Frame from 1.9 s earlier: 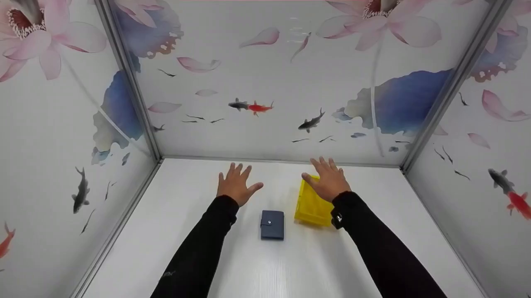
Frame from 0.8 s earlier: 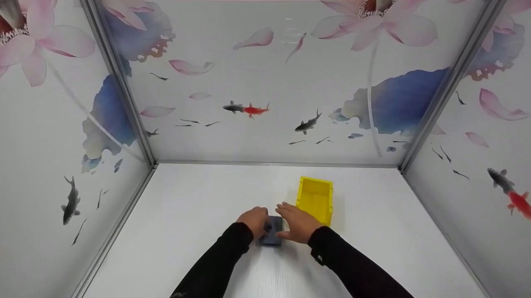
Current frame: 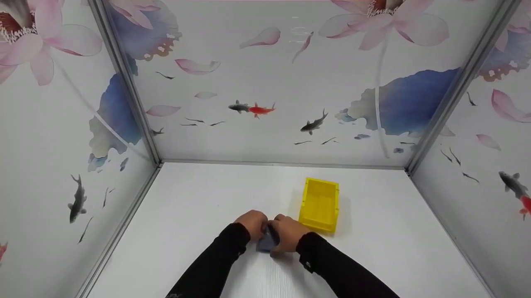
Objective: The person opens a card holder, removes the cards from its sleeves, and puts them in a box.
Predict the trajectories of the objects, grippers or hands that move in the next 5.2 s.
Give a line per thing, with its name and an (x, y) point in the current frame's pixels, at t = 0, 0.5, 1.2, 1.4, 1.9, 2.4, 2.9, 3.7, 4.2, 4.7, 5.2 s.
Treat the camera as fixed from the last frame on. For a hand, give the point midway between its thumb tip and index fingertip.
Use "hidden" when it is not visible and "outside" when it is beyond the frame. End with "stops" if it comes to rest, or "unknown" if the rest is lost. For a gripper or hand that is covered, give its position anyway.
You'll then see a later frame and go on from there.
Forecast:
blue card holder: (268, 238) (266, 239) (276, 245) (276, 246) stops
teal card: hidden hidden (269, 243) (269, 243) (269, 243) (269, 243) (270, 245) (271, 244) (277, 245) (301, 224) (319, 205)
right hand: (273, 242) (267, 240) (287, 246) (290, 250) (289, 255) (281, 248) (280, 248) (279, 247) (284, 250) (309, 230) (323, 211)

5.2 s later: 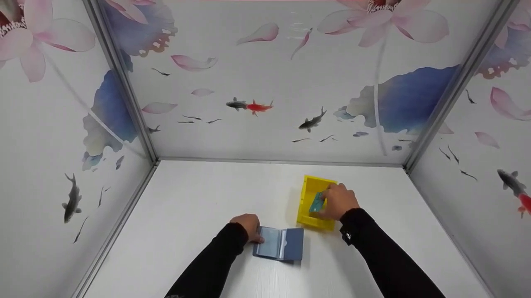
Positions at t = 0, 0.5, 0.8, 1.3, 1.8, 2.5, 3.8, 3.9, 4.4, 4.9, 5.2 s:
left hand: (263, 240) (263, 239) (263, 239) (262, 239) (268, 234) (282, 238) (272, 241) stops
right hand: (322, 210) (321, 211) (320, 211) (305, 210) (297, 248) (290, 240) (282, 244) stops

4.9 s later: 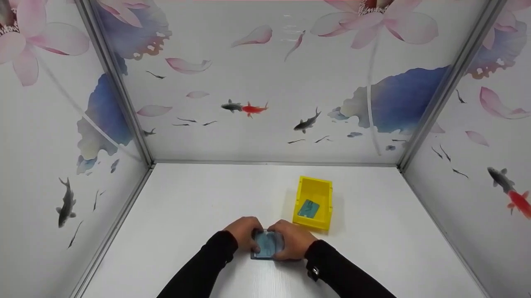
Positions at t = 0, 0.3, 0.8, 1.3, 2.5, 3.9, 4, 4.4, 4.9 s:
teal card: (266, 245) (268, 244) (290, 234) (314, 203) (308, 209) stops
left hand: (265, 242) (265, 242) (266, 243) (266, 242) (264, 244) (277, 239) (277, 236) (275, 242) (268, 245)
right hand: (274, 245) (276, 247) (298, 238) (320, 208) (315, 209) (288, 254) (287, 253) (281, 243) (287, 252)

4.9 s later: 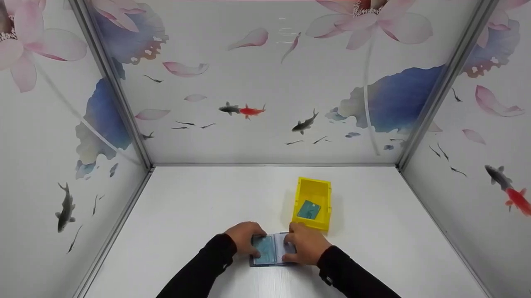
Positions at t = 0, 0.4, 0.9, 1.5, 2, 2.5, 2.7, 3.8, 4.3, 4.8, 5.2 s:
teal card: (264, 250) (264, 250) (264, 250) (264, 251) (265, 251) (266, 251) (274, 250) (311, 206) stops
right hand: (287, 253) (279, 252) (275, 250) (275, 251) (272, 251) (274, 253) (280, 254) (316, 207) (314, 207) (310, 214) (296, 251)

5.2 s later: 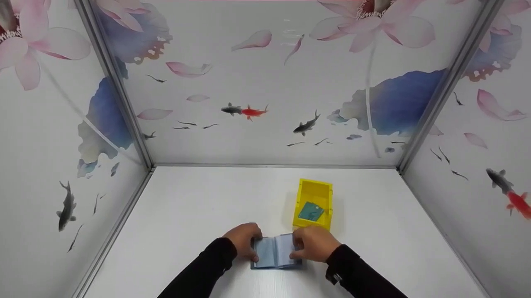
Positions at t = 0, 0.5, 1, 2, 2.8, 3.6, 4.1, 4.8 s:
right hand: (297, 252) (295, 259) (288, 254) (278, 253) (278, 255) (281, 257) (277, 257) (276, 257)

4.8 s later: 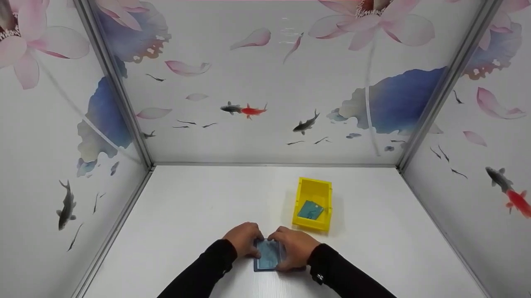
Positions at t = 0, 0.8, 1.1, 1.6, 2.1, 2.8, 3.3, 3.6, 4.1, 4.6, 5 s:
teal card: (268, 254) (286, 243) (303, 214) (315, 206) (310, 210) stops
right hand: (275, 256) (293, 244) (311, 215) (319, 205) (316, 206) (303, 244) (299, 256) (287, 249) (279, 251) stops

